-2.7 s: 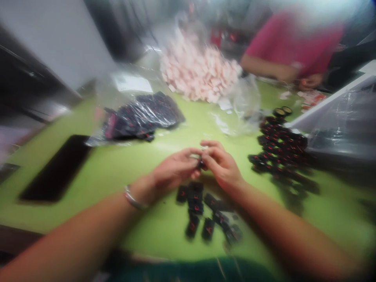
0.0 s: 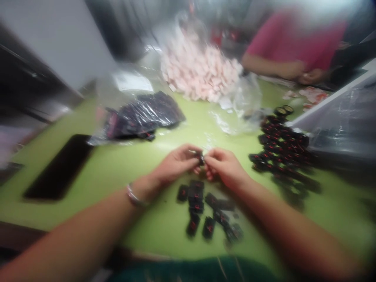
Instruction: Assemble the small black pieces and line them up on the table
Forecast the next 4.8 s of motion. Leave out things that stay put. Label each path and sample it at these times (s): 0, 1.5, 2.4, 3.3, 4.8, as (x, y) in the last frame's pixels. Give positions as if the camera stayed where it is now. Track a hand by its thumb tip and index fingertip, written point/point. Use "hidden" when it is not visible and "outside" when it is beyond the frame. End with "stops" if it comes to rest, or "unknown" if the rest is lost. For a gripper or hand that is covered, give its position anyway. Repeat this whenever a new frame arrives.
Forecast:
small black plastic piece: (200, 158) (201, 160) (202, 158) (202, 163) (200, 183)
left hand: (203, 161)/(202, 153) (203, 161)/(202, 154) (204, 161)/(203, 153) (184, 149)/(184, 142) (169, 139)/(172, 135)
right hand: (202, 158)/(207, 162) (203, 156)/(207, 162) (204, 157)/(209, 162) (202, 161)/(207, 168) (222, 152)/(219, 153)

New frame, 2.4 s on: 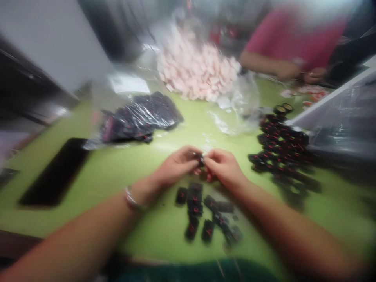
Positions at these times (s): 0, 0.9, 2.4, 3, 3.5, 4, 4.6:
small black plastic piece: (200, 160) (201, 165) (200, 185) stops
small black plastic piece: hidden hidden (169, 138) (182, 150) (190, 156) (197, 163) (195, 161)
left hand: (203, 163)/(202, 155) (182, 151)/(183, 144) (167, 141)/(170, 136) (183, 154)/(184, 146) (193, 156)/(193, 150) (200, 162)/(200, 157) (197, 161)/(196, 155)
right hand: (203, 159)/(208, 164) (201, 163)/(206, 170) (221, 153)/(218, 154) (220, 153)/(217, 155) (213, 156)/(213, 159) (205, 163)/(204, 167) (202, 169)/(198, 168)

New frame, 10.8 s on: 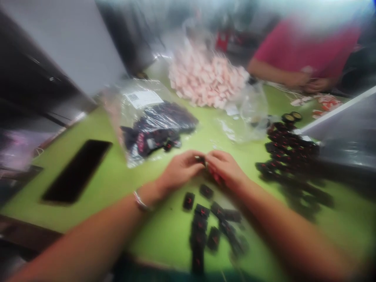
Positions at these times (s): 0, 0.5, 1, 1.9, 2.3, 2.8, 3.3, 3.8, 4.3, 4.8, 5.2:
small black plastic piece: (201, 161) (195, 189) stops
small black plastic piece: (168, 145) (172, 143) (183, 148) (190, 152) (187, 161) (197, 161) (196, 156) (198, 157) (200, 160) (195, 151) (195, 153)
left hand: (206, 166)/(206, 159) (173, 146)/(174, 142) (187, 143)/(187, 140) (191, 157)/(196, 153) (185, 155)/(191, 148) (193, 166)/(199, 163) (198, 158)/(200, 149) (199, 160)/(202, 151) (200, 162)/(204, 153) (197, 155)/(196, 146) (199, 156)/(198, 148)
right hand: (204, 158)/(209, 166) (205, 170)/(208, 175) (207, 146)/(205, 149) (208, 152)/(208, 156) (215, 148)/(215, 152) (209, 153)/(209, 158) (206, 157)/(205, 162) (204, 159)/(204, 163) (203, 159)/(210, 161) (220, 142)/(217, 144) (218, 143)/(215, 146)

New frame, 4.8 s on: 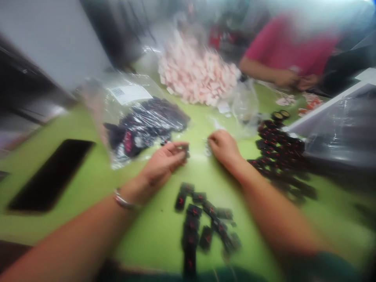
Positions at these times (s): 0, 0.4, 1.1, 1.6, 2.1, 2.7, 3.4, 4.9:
small black plastic piece: (186, 150) (186, 152) (188, 154) (188, 154) (190, 156) stops
left hand: (188, 154)/(188, 145) (190, 155)/(190, 147) (190, 156)/(192, 146) (189, 156)/(191, 146) (191, 157)/(193, 147) stops
right hand: (212, 140)/(209, 143) (210, 141)/(207, 144) (194, 153)/(192, 156) (194, 154)/(192, 158) (193, 151)/(196, 156) (195, 158)/(198, 162) (194, 157)/(198, 161) (192, 154)/(197, 159)

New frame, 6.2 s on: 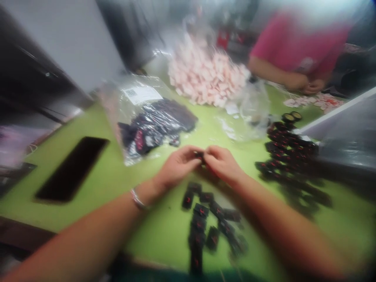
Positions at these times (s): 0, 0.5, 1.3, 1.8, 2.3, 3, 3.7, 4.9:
small black plastic piece: (201, 157) (195, 190) stops
small black plastic piece: (175, 141) (177, 141) (172, 143) (190, 150) (198, 159) (197, 159) (194, 154) (197, 155)
small black plastic piece: (187, 201) (182, 211) (179, 214) stops
left hand: (204, 163)/(205, 153) (174, 143)/(177, 140) (174, 148)/(176, 141) (193, 150)/(195, 144) (199, 158)/(203, 153) (199, 157)/(196, 153) (197, 152)/(196, 150) (197, 153)/(198, 148)
right hand: (206, 158)/(208, 164) (195, 183)/(205, 189) (227, 148)/(223, 150) (216, 149)/(214, 152) (205, 157)/(204, 161) (202, 164)/(197, 162) (207, 159)/(199, 151) (224, 143)/(222, 146)

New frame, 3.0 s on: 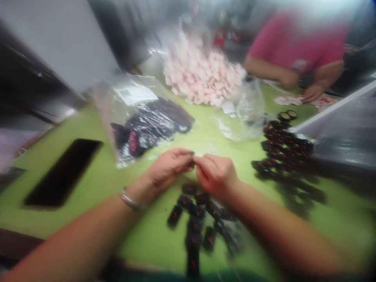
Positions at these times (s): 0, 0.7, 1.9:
right hand: (198, 165)/(193, 163) (203, 160)/(194, 151) (221, 142)/(219, 145)

